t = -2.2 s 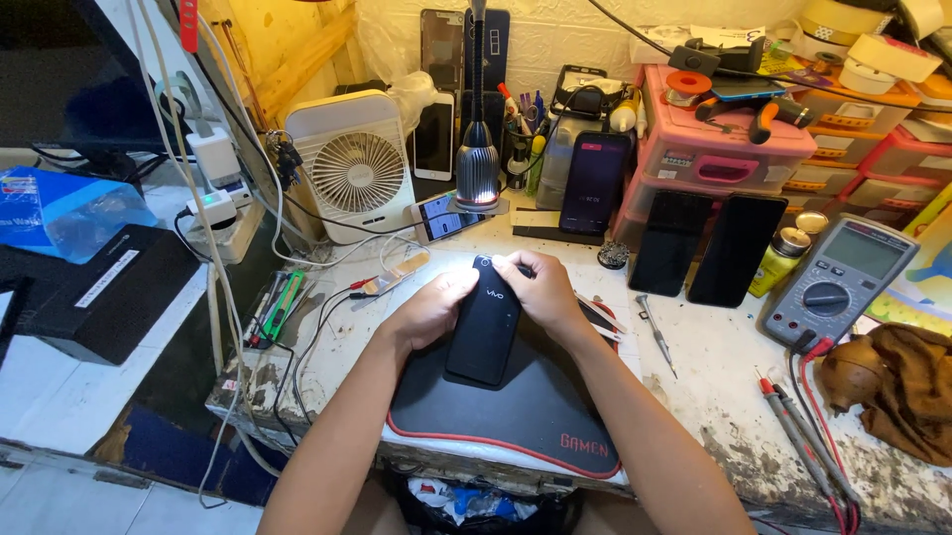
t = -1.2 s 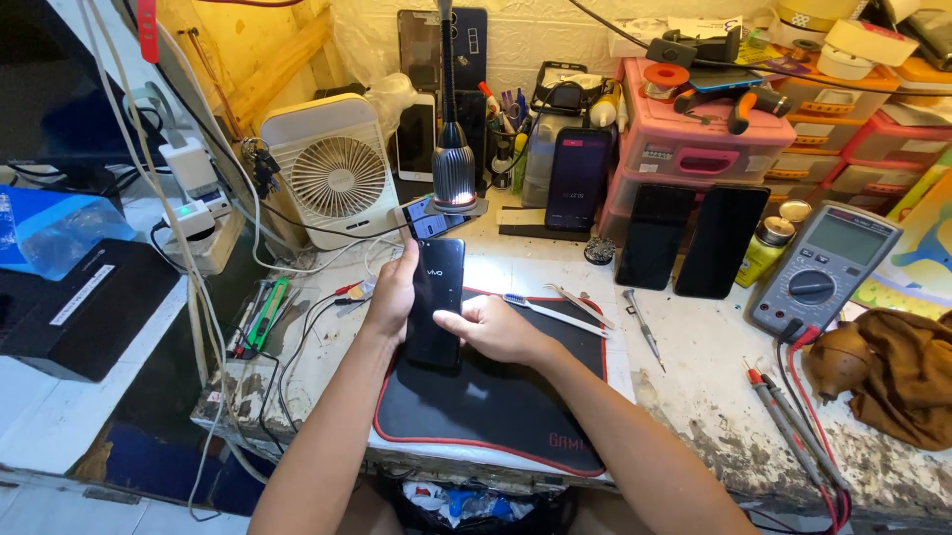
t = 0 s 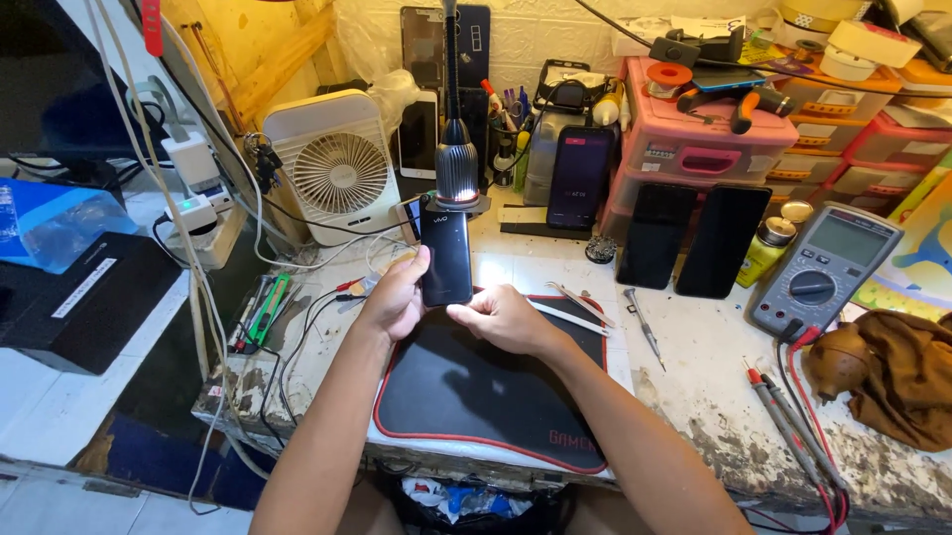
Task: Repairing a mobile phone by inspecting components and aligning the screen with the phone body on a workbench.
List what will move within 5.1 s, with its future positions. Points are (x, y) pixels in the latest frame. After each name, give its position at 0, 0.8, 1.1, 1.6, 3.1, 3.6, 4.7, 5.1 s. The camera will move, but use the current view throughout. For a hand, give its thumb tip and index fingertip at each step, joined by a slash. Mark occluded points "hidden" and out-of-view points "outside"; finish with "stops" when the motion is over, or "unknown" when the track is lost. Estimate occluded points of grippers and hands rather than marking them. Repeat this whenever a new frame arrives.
black Vivo smartphone: (446, 251) (467, 247) (485, 264) (476, 281) (473, 282) (483, 258) (471, 267) (471, 282)
left hand: (427, 241)/(450, 252) (453, 263)/(465, 286) (459, 281)/(461, 287) (466, 282)/(458, 292) (442, 276)/(451, 280) (428, 252)/(445, 265) (438, 262)/(442, 260) (445, 275)/(460, 264)
right hand: (452, 306)/(477, 342) (462, 289)/(480, 325) (500, 262)/(518, 196) (488, 278)/(485, 274) (491, 269)/(496, 271) (535, 232)/(522, 231) (524, 243)/(534, 285) (487, 273)/(509, 318)

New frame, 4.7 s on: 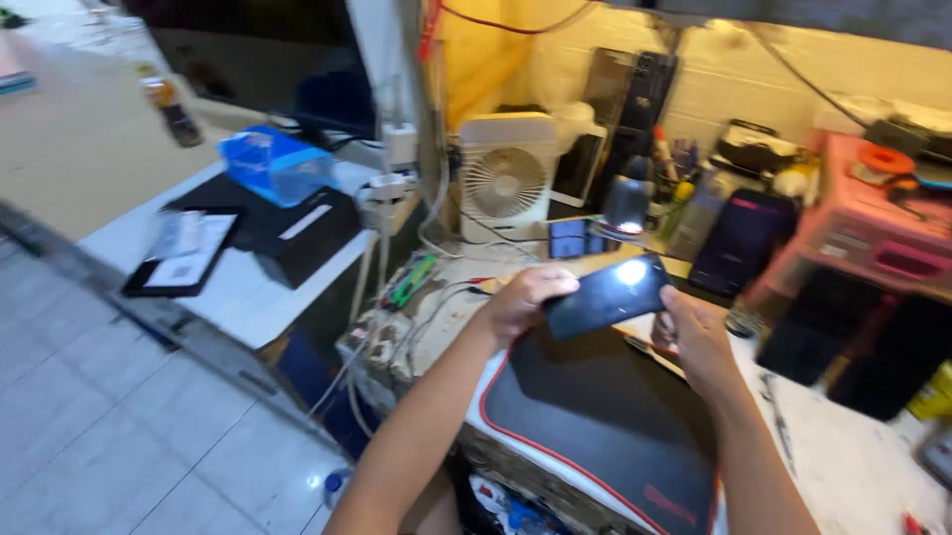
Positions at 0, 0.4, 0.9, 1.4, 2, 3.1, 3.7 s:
black Vivo smartphone: (605, 296) (601, 310) (585, 303) (580, 342) (579, 359) (570, 374) (606, 364)
left hand: (575, 283)/(578, 282) (578, 296)/(592, 291) (575, 278)/(589, 275) (586, 312)/(589, 300) (585, 330)/(597, 324) (587, 336)/(584, 335) (593, 353)/(604, 347)
right hand: (668, 288)/(667, 331) (619, 307)/(629, 356) (588, 319)/(612, 351) (635, 305)/(636, 350) (624, 316)/(613, 328) (609, 378)/(623, 395) (663, 368)/(658, 363)

